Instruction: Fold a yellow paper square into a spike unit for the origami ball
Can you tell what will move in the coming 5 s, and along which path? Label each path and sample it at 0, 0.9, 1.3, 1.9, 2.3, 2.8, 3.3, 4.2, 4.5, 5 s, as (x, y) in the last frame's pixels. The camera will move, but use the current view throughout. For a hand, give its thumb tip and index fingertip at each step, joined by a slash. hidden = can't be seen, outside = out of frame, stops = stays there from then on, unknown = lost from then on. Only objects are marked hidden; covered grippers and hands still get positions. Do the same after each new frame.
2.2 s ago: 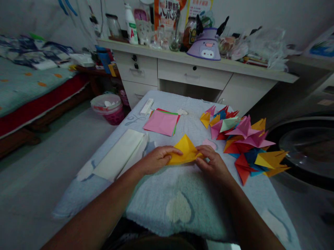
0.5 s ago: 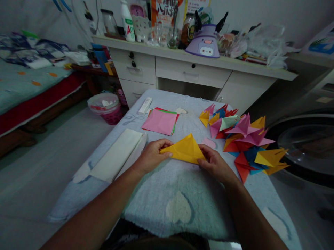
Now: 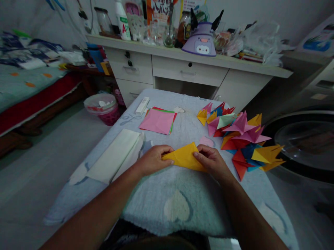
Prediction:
yellow origami paper: (186, 157) (187, 159) (186, 158) (186, 156) (186, 154) (184, 149) (183, 148) stops
left hand: (174, 162)/(175, 160) (177, 157)/(175, 162) (177, 156)/(174, 161) (177, 154)/(173, 160) (176, 151)/(171, 158) (173, 148)/(169, 153) (174, 150)/(172, 150) (175, 172)/(175, 161) (166, 173)/(162, 161) (169, 167)/(165, 161)
right hand: (193, 154)/(195, 158) (194, 153)/(195, 159) (194, 154)/(195, 159) (192, 155)/(191, 156) (192, 153)/(193, 155) (194, 155)/(195, 149) (192, 153)/(190, 150) (180, 156)/(184, 154) (177, 155)/(185, 153) (176, 155)/(185, 152)

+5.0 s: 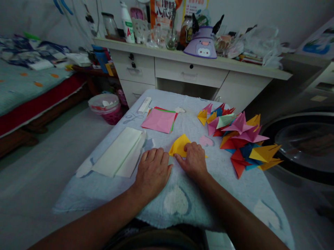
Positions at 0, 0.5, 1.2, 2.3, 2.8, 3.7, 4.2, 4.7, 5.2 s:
left hand: (170, 164)/(166, 158) (170, 171)/(173, 163) (167, 160)/(167, 160) (172, 164)/(179, 158) (173, 163)/(175, 164) (173, 155)/(175, 144) (172, 155)/(173, 149) (171, 152)/(173, 150) (176, 146)/(177, 137)
right hand: (176, 153)/(185, 151) (176, 153)/(184, 151) (176, 154)/(184, 151) (180, 153)/(186, 148) (199, 154)/(206, 138) (201, 150)/(200, 140) (197, 150)/(197, 148) (199, 150)/(197, 146) (200, 151)/(192, 150)

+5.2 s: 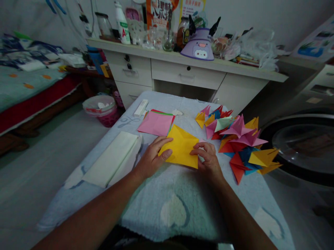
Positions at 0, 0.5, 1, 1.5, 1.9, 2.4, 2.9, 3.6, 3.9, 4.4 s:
left hand: (173, 152)/(174, 141) (166, 150)/(170, 139) (165, 151)/(170, 139) (164, 154)/(172, 144) (168, 147)/(177, 143) (179, 173)/(179, 161) (170, 160)/(175, 161) (165, 160)/(167, 161) (163, 161)/(165, 163) (166, 162)/(165, 163)
right hand: (198, 156)/(190, 154) (198, 155)/(191, 154) (194, 158)/(190, 156) (195, 159)/(188, 159) (188, 165)/(183, 165) (182, 163)/(180, 165) (193, 161)/(189, 152) (192, 163)/(188, 163) (194, 165)/(188, 163) (191, 157)/(191, 156)

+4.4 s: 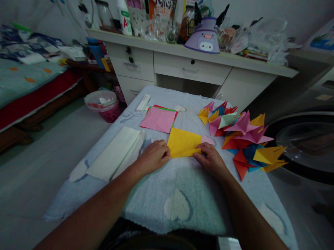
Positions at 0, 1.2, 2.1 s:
right hand: (194, 154)/(194, 152) (192, 148)/(197, 152) (194, 163)/(195, 163)

